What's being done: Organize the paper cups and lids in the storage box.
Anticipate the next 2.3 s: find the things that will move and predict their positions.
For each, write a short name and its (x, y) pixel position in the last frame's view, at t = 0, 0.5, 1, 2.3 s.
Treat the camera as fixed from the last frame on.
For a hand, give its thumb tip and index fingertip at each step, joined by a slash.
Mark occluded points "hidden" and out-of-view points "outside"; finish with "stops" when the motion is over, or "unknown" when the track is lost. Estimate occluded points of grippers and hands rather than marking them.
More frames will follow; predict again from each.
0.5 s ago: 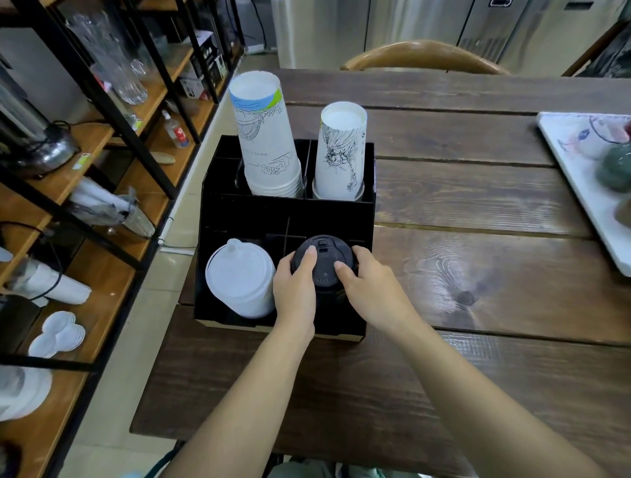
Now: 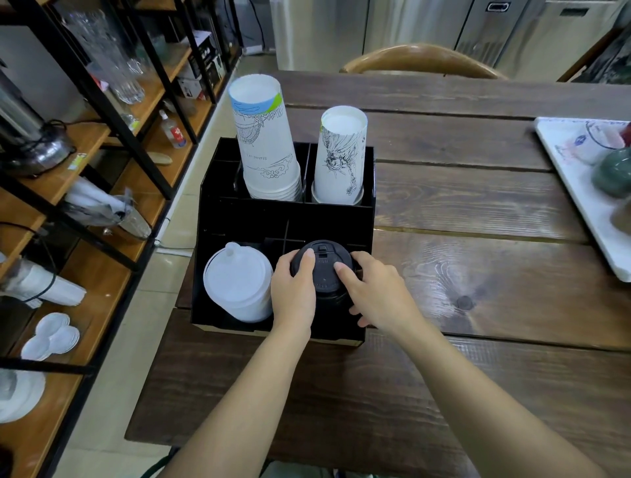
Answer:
left hand: (309, 251)/(305, 246) (301, 247)/(296, 239) (290, 238)/(284, 228) (224, 261)/(225, 256)
right hand: (336, 260)/(342, 265) (335, 255)/(342, 256) (346, 241)/(359, 224) (233, 300)/(256, 256)

